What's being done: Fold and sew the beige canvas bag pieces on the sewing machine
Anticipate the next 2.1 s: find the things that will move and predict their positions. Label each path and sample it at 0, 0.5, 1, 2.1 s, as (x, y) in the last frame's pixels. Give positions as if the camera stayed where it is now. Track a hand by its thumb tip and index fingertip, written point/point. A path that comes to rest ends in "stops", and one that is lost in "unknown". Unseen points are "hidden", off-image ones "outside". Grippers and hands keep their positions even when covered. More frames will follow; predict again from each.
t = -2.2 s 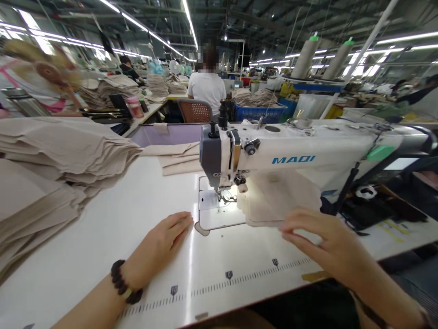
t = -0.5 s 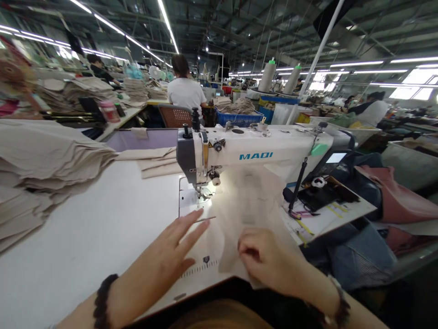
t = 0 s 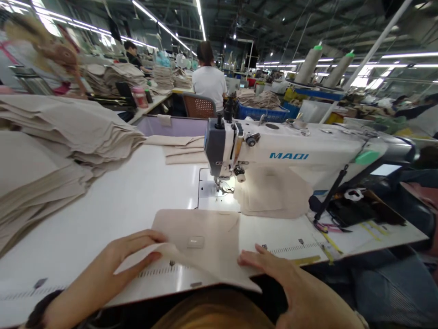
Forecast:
beige canvas bag piece: (197, 247) (191, 229) (190, 230) (188, 233)
left hand: (158, 255)/(167, 249) (152, 243)/(160, 245) (144, 242)/(151, 218) (147, 240)/(159, 235)
right hand: outside/(243, 257) (231, 239)/(220, 228) (223, 229)/(218, 224) (223, 231)/(224, 225)

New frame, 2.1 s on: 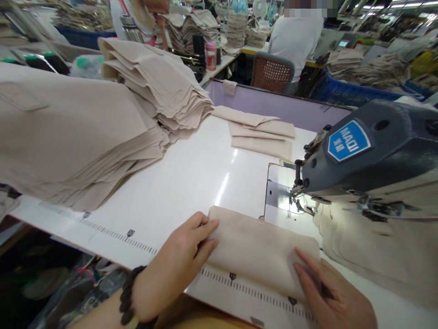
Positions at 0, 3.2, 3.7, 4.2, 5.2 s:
beige canvas bag piece: (259, 253) (249, 244) (247, 244) (256, 247) (256, 242)
right hand: (302, 270)/(297, 254) (307, 260)/(298, 248) (302, 258)/(298, 246) (305, 256)/(295, 237) (263, 259)/(264, 227)

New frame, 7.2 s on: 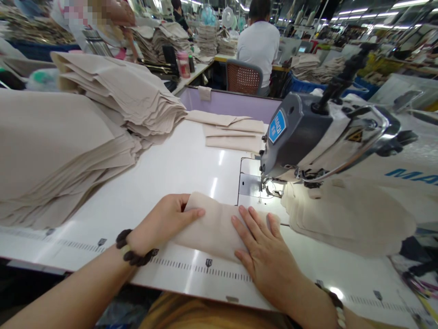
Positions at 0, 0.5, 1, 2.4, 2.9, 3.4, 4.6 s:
beige canvas bag piece: (224, 230) (228, 231) (226, 232) (223, 228) (242, 193) (249, 180) (250, 177)
left hand: (206, 213)/(205, 215) (196, 210)/(197, 202) (194, 213)/(199, 212) (209, 234)/(199, 199) (234, 197)/(238, 180) (255, 197)/(255, 187) (256, 195)/(258, 188)
right hand: (238, 244)/(232, 219) (242, 245)/(233, 219) (243, 245)/(233, 219) (236, 246)/(233, 215) (272, 219)/(259, 218) (272, 209)/(263, 207) (271, 207)/(266, 208)

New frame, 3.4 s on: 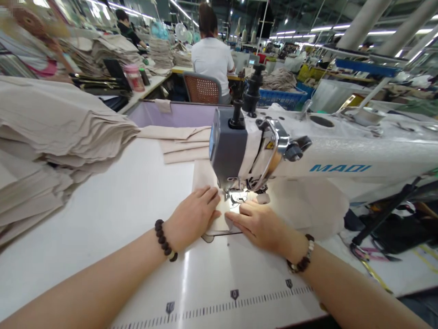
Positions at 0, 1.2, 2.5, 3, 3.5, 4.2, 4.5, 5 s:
left hand: (220, 211)/(221, 200) (222, 208)/(223, 200) (229, 222)/(221, 228) (228, 213)/(229, 218) (231, 225)/(227, 231) (230, 228)/(228, 233) (229, 230)/(229, 232) (226, 228)/(227, 231)
right hand: (237, 220)/(230, 219) (236, 218)/(232, 219) (241, 233)/(240, 234) (231, 247)/(226, 230) (231, 247)/(229, 233) (238, 240)/(239, 235) (234, 243)/(231, 230) (232, 236)/(231, 226)

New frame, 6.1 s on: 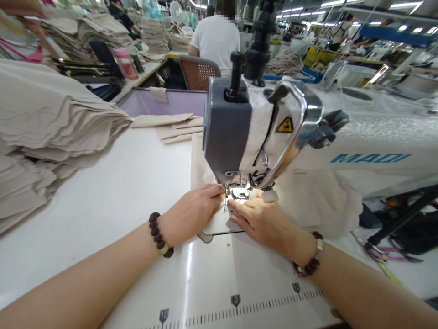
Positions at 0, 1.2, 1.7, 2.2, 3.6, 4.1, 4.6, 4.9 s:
beige canvas bag piece: (205, 169) (174, 225) (174, 218) (179, 194) (153, 247) (171, 252) (186, 256) (204, 213)
left hand: (224, 204)/(225, 206) (228, 239)/(228, 245) (223, 232)/(230, 239) unknown
right hand: (230, 217)/(231, 206) (238, 235)/(235, 228) (235, 237)/(237, 230) (234, 216)/(231, 207) unknown

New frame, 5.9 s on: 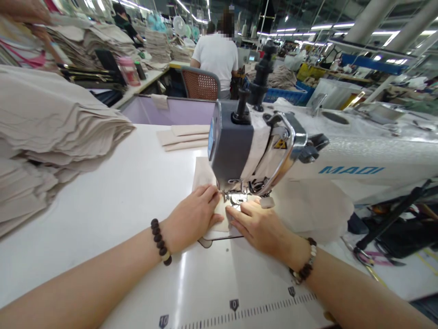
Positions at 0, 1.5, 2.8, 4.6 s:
beige canvas bag piece: (211, 194) (208, 178) (198, 175) (179, 197)
right hand: (233, 220)/(229, 212) (233, 221)/(228, 210) (262, 182)/(270, 203) (231, 221)/(228, 208)

